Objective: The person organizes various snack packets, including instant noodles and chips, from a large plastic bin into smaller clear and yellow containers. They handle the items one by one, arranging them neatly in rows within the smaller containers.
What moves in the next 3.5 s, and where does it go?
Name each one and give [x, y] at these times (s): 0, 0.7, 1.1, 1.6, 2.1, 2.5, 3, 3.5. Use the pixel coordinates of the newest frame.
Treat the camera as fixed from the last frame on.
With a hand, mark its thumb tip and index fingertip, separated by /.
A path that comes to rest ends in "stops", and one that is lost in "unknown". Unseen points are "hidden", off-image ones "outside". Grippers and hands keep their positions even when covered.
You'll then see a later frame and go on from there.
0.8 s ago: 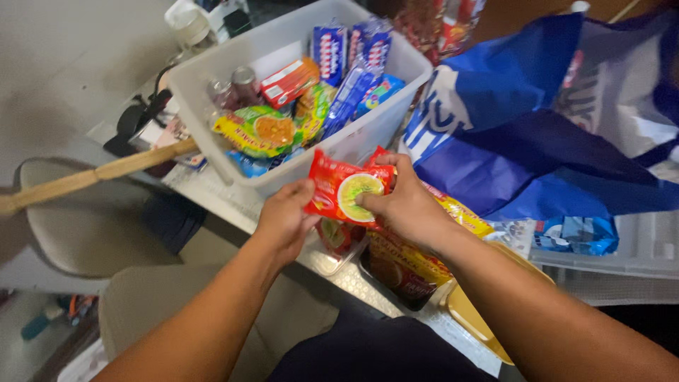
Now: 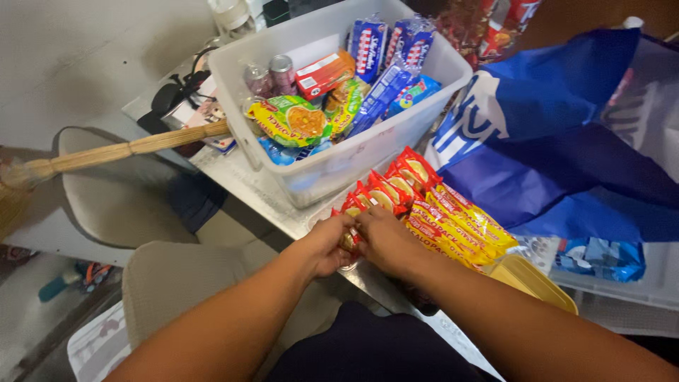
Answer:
green and yellow pancit canton packet: [344, 104] [344, 104] [344, 104] [342, 109] [386, 47] [451, 87] [461, 180] [476, 209]
left hand: [354, 220]/[363, 227] [367, 196]/[361, 202] [334, 134]/[325, 138] [320, 124]/[317, 123] [307, 118]/[306, 105] [334, 125]/[325, 101] [422, 182]/[425, 166] [430, 241]/[431, 228]
right hand: [361, 245]/[358, 226] [381, 180]/[379, 166] [366, 115]/[366, 102] [346, 108]/[347, 99] [412, 34]/[410, 27] [509, 71]/[511, 61] [521, 178]/[542, 148] [484, 234]/[492, 206]

